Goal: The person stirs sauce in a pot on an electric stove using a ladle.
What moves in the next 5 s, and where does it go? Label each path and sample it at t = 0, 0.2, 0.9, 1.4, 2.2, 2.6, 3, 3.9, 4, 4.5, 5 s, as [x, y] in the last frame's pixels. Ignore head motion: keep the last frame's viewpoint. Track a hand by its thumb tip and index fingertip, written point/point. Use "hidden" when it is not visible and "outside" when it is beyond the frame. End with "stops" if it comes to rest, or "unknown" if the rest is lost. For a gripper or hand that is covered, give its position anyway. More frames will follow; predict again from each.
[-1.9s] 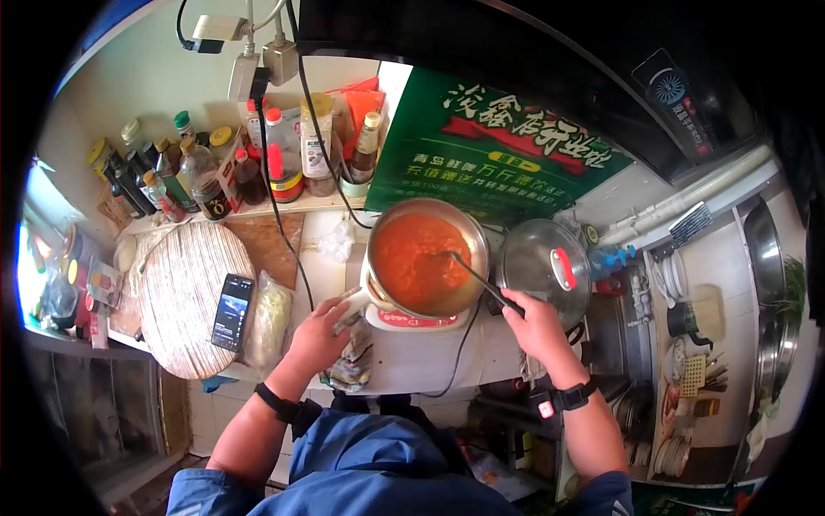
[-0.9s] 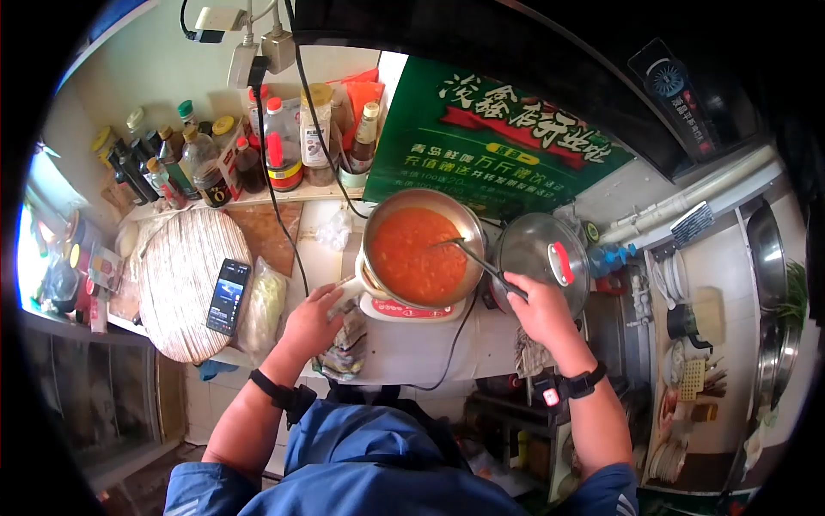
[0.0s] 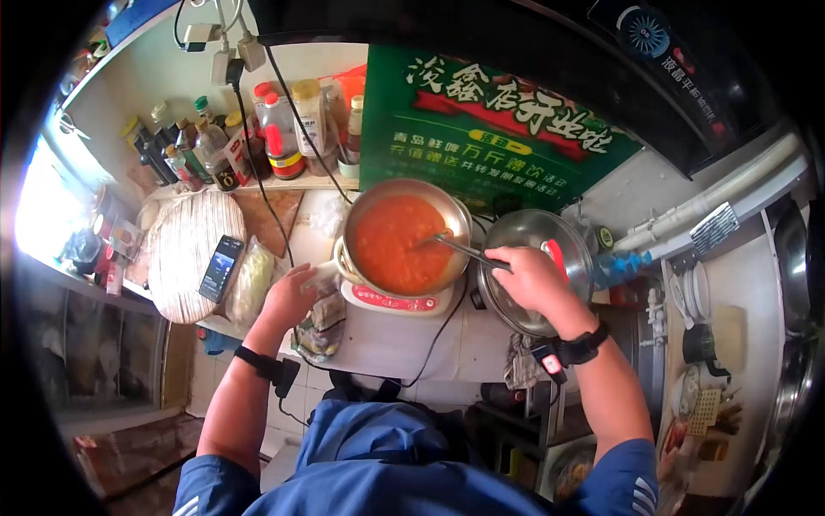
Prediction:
metal ladle with black handle: [462, 249] [467, 241] [457, 257] [448, 271] [441, 276] [437, 265] [413, 280] [419, 256] [412, 260] [378, 255] [389, 246]
right hand: [495, 271]/[488, 255] [502, 270]/[494, 251] [493, 280]/[485, 262] [487, 293]/[480, 275] [481, 296]/[475, 278] [473, 292]/[469, 274] [444, 315]/[443, 296] [438, 302]/[445, 281] [432, 302]/[440, 280] [401, 290]/[409, 272] [415, 286]/[415, 266]

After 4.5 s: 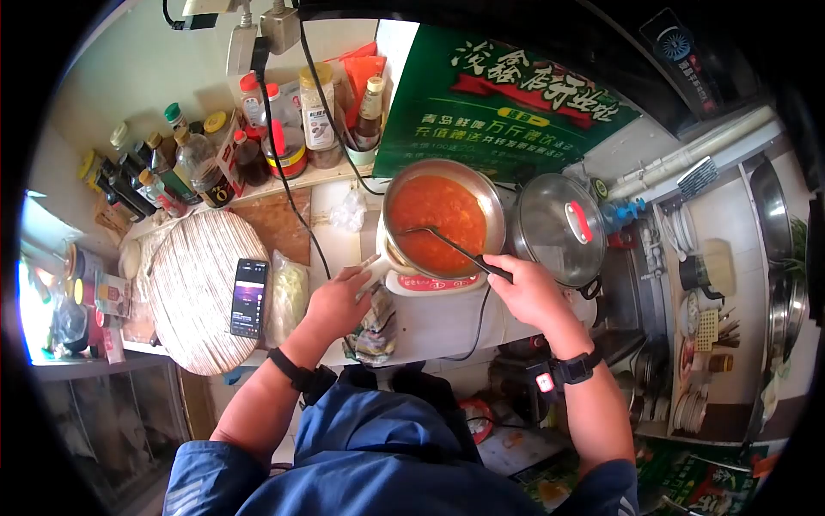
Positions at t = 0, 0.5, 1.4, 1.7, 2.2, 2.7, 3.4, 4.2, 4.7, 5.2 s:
metal ladle with black handle: [456, 246] [462, 235] [491, 206] [473, 192] [469, 235] [499, 243] [484, 198] [491, 257] [472, 229] [467, 223]
right hand: [492, 277]/[489, 257] [499, 269]/[490, 250] [519, 238]/[516, 221] [496, 225]/[496, 211] [515, 267]/[504, 245] [540, 277]/[533, 256] [517, 227]/[508, 208] [527, 294]/[521, 270] [501, 267]/[495, 247] [495, 259]/[492, 239]

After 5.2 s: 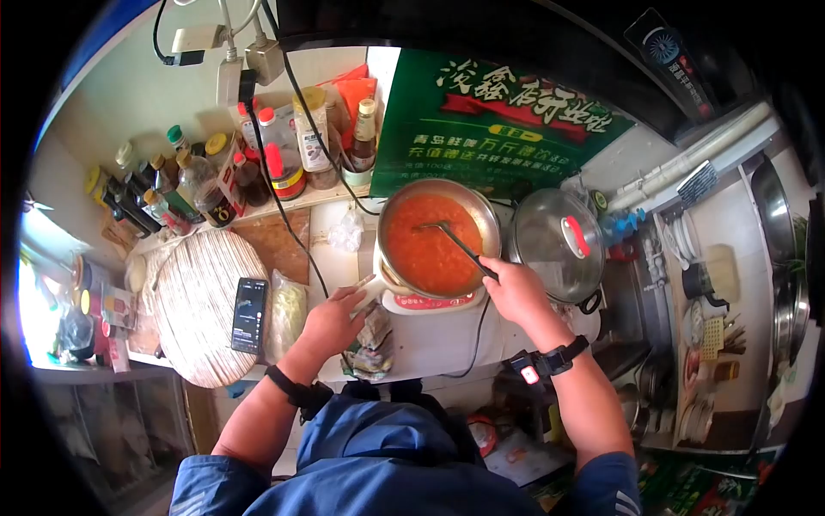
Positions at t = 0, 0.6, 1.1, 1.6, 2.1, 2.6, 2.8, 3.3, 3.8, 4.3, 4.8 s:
metal ladle with black handle: [458, 243] [452, 238] [451, 251] [461, 256] [448, 233] [459, 264] [460, 264] [476, 245] [481, 254] [477, 247] [490, 251]
right hand: [486, 278]/[482, 259] [481, 272]/[478, 253] [482, 287]/[479, 266] [492, 293]/[490, 272] [474, 267]/[473, 249] [491, 300]/[487, 278] [490, 302]/[487, 281] [502, 281]/[500, 263] [511, 287]/[509, 268] [506, 276]/[504, 256] [527, 284]/[524, 264]

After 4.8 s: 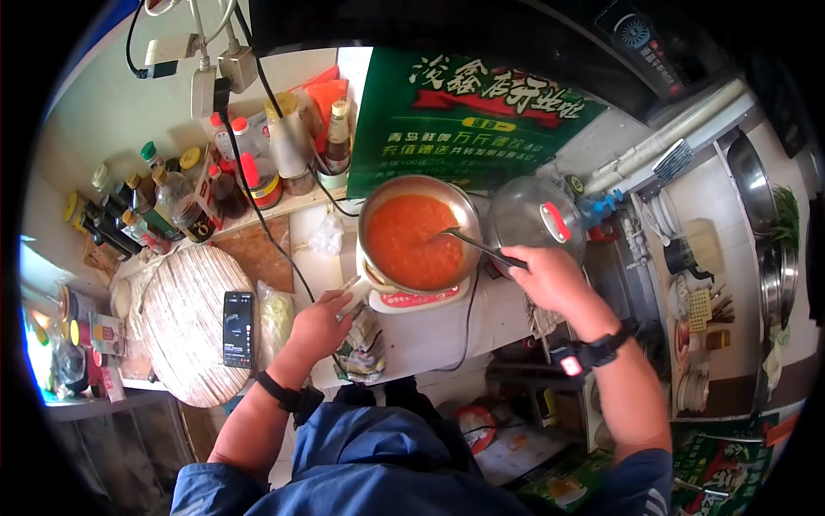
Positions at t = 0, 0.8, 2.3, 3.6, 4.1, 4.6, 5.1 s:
metal ladle with black handle: [473, 243] [464, 226] [469, 255] [452, 241] [476, 276] [419, 284] [422, 267]
left hand: [349, 318]/[349, 297] [350, 316]/[349, 296] [351, 318]/[350, 297] [355, 318]/[352, 296] [386, 326]/[381, 304] [424, 336]/[407, 318] [395, 319]/[388, 288]
right hand: [513, 272]/[508, 253] [492, 256]/[491, 241] [501, 285]/[496, 266] [482, 276]/[478, 270] [509, 322]/[504, 294] [464, 344]/[464, 341] [491, 399]/[496, 398]

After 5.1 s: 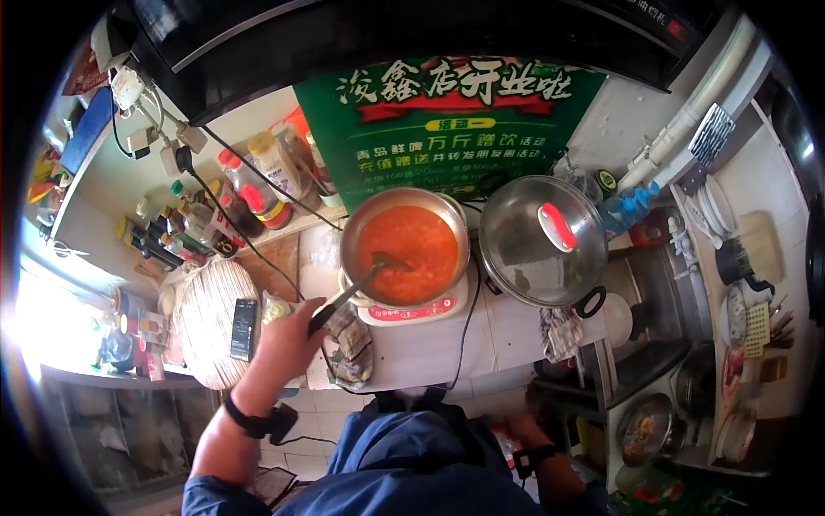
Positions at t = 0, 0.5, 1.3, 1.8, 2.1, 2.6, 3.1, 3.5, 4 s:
metal ladle with black handle: [358, 284] [376, 275] [345, 258] [339, 236] [369, 274] [364, 283] [367, 287] [342, 252] [378, 271]
left hand: [324, 330]/[322, 302] [348, 312]/[348, 290] [316, 288]/[319, 269] [314, 266]/[312, 260] [342, 277]/[346, 288] [328, 320]/[332, 296] [337, 323]/[337, 302] [316, 278]/[313, 273] [341, 300]/[343, 289]
right hand: [496, 424]/[504, 424] [512, 435]/[514, 431] [512, 427]/[510, 433] [511, 422]/[508, 433] [506, 435]/[507, 436] [507, 443]/[508, 437] [512, 424]/[510, 431] [502, 430]/[504, 433] [506, 433]/[506, 437]

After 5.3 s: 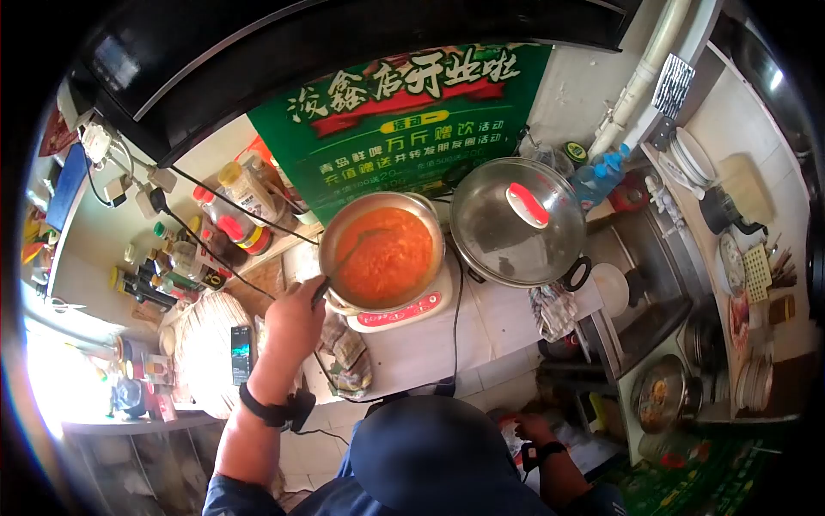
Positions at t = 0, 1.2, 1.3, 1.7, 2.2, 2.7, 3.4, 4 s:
metal ladle with black handle: [346, 257] [337, 297] [340, 307] [353, 291] [366, 271] [374, 280] [369, 280] [347, 261]
left hand: [320, 302]/[321, 279] [301, 340]/[310, 316] [304, 348]/[311, 324] [326, 337]/[329, 312] [338, 321]/[342, 294] [345, 329]/[348, 302] [343, 321]/[343, 299] [326, 303]/[326, 283]

